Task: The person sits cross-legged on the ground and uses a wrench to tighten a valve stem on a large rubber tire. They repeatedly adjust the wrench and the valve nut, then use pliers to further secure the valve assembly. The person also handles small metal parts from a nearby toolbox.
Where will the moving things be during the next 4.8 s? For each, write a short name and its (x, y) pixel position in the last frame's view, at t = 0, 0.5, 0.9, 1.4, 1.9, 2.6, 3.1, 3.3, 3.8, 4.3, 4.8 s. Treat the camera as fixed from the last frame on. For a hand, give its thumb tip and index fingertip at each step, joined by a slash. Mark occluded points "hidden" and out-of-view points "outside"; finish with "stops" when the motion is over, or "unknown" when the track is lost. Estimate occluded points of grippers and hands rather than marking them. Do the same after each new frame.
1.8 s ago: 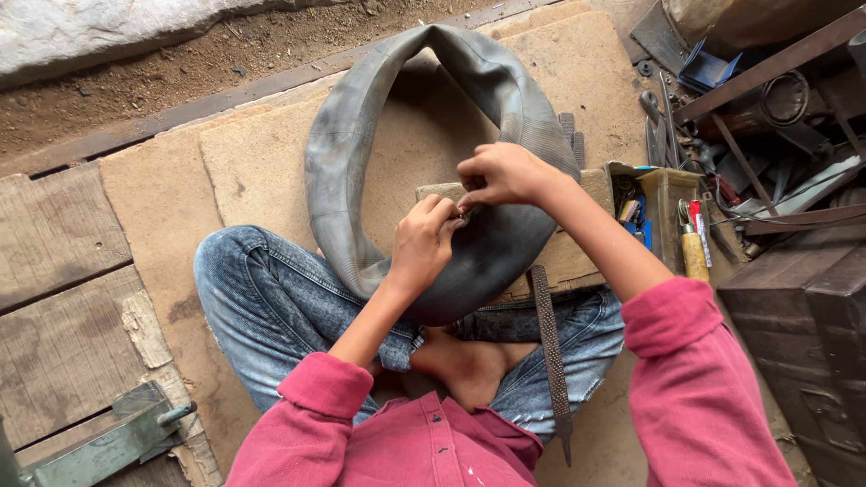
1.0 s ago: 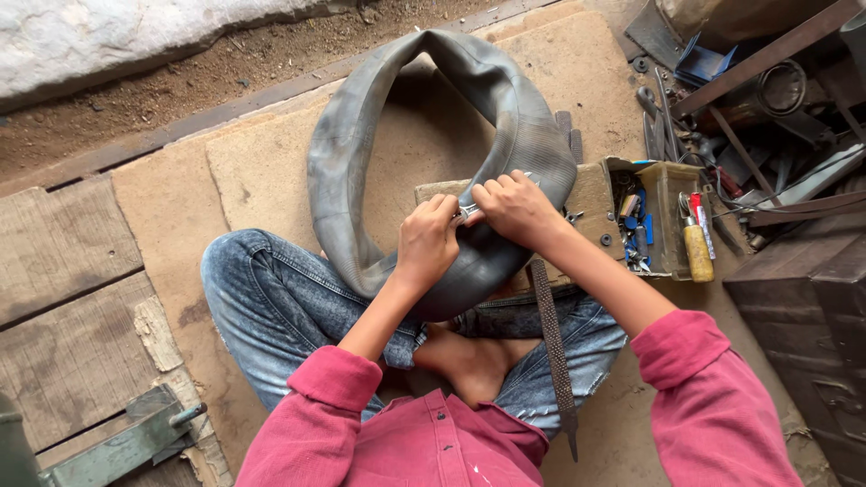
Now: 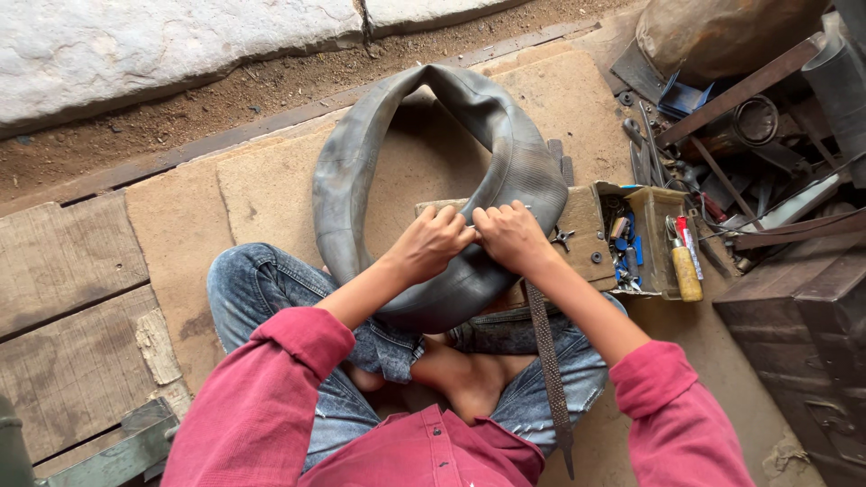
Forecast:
gray rubber inner tube: (522, 176) (522, 185) (522, 189) (519, 189) (513, 189) (520, 194) stops
steel open-ended wrench: (499, 216) (503, 238) (498, 257) (488, 244) (546, 206) (628, 292) (596, 294) (586, 299) (589, 327) stops
left hand: (450, 243)/(463, 235) (448, 242)/(458, 236) (446, 246)/(458, 235) (452, 244)/(449, 233) (459, 243)/(444, 219) (471, 246)/(437, 237) (464, 232)/(438, 232) (464, 235)/(437, 234) (468, 245)/(437, 230) (458, 245)/(438, 234) (459, 251)/(440, 234)
right hand: (477, 231)/(485, 225) (469, 238)/(489, 239) (464, 243)/(483, 251) (467, 244)/(482, 240) (544, 213)/(543, 201) (637, 286)/(638, 286) (583, 296)/(598, 280) (580, 301)/(587, 284) (535, 274)/(546, 263) (468, 244)/(474, 244) (477, 231)/(481, 236)

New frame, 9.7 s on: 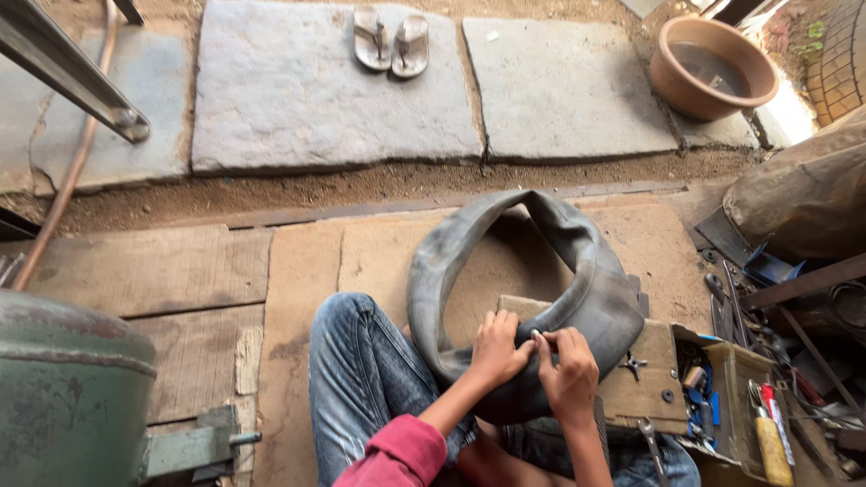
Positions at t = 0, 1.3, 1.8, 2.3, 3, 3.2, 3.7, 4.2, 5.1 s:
steel open-ended wrench: (655, 455) (655, 455) (655, 455) (655, 455) (672, 456) (657, 406) (573, 337) (560, 313) (549, 334)
left hand: (533, 343)/(518, 326) (543, 349)/(518, 331) (546, 357)/(516, 332) (545, 355)/(516, 332) (531, 343)/(529, 321) (531, 344)/(530, 324) (533, 346)/(527, 325) (530, 342)/(523, 329) (527, 340)/(522, 329)
right hand: (540, 337)/(548, 341) (541, 319)/(551, 313) (540, 312)/(550, 315) (618, 307)/(584, 315) (665, 463)/(677, 459) (656, 428)/(662, 412) (567, 351)/(557, 331) (564, 336)/(548, 322) (541, 337)/(557, 342)

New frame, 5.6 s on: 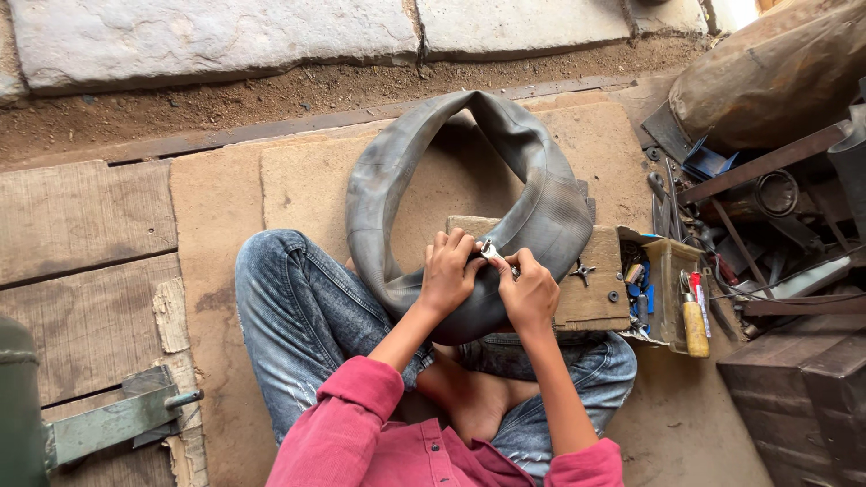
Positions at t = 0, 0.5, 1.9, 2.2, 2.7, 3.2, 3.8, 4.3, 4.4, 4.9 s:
steel open-ended wrench: (511, 273) (503, 276) (538, 262) (549, 266) (583, 316) (592, 344) (589, 350) stops
left hand: (481, 261)/(478, 249) (478, 262)/(477, 240) (487, 261)/(485, 244) (489, 254)/(489, 241) (491, 251)/(484, 243) (491, 242)/(475, 240) (493, 239)/(478, 225) (476, 215)/(468, 222) stops
right hand: (494, 256)/(510, 266) (493, 261)/(506, 273) (526, 264)/(535, 254) (540, 266)/(544, 258) (570, 310)/(575, 303) (580, 340)/(585, 335) (576, 340)/(583, 336) (577, 343)/(586, 341) stops

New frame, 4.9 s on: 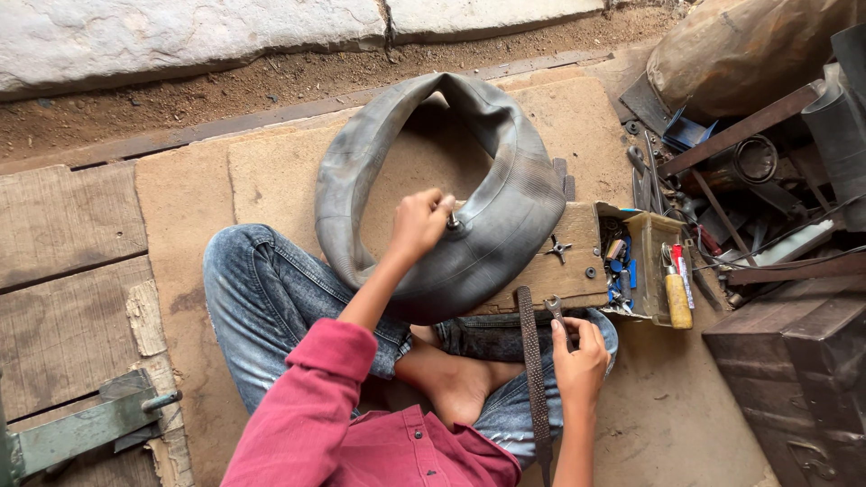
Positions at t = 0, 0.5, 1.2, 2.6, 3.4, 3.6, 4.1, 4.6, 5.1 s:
gray rubber inner tube: (521, 202) (522, 201) (519, 199) (515, 195) (514, 195) (511, 194) (506, 194) stops
small cross-shaped metal valve tool: (558, 249) (558, 249) (558, 249) (464, 233) (463, 235) (458, 235) (466, 235) (463, 240) (464, 242)
left hand: (451, 198)/(441, 209) (461, 247)/(422, 227) (458, 248)/(449, 226) (456, 245)/(457, 238) stops
right hand: (556, 322)/(566, 322) (576, 323)/(573, 324) (569, 324)/(576, 326) (469, 235)/(469, 225) (466, 233)/(481, 241) (460, 224)/(481, 243) (469, 233)/(488, 247) (461, 238)/(482, 233) (461, 254)/(481, 234)

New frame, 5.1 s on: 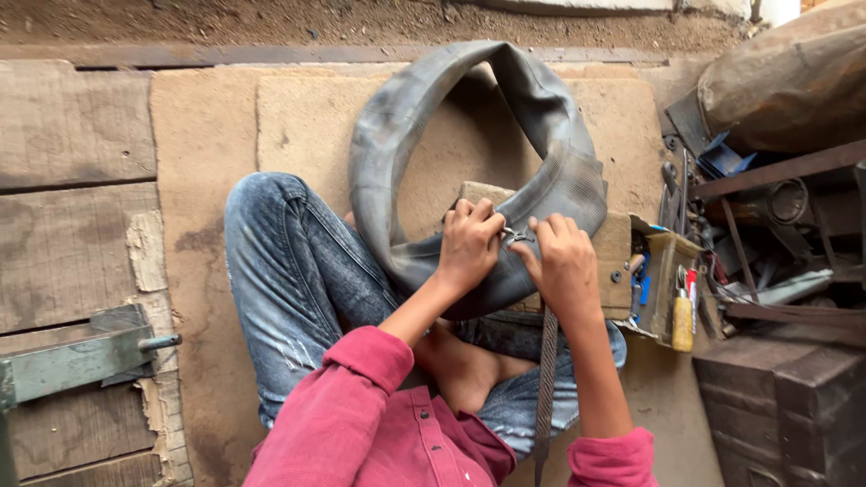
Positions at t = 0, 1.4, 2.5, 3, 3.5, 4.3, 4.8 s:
small cross-shaped metal valve tool: (520, 235) (521, 232) (522, 234) (519, 236) (516, 227) (513, 218) (507, 223)
left hand: (501, 233)/(500, 229) (505, 233)/(507, 229) (510, 237)/(508, 228) (509, 239)/(508, 234) (493, 243)/(466, 225) (513, 233)/(510, 189) (509, 234)/(508, 191)
right hand: (510, 245)/(533, 229) (527, 233)/(537, 239) (514, 233)/(533, 231) (527, 214)/(534, 240) (509, 247)/(519, 214) (519, 215)/(521, 207) (512, 225)/(519, 222)

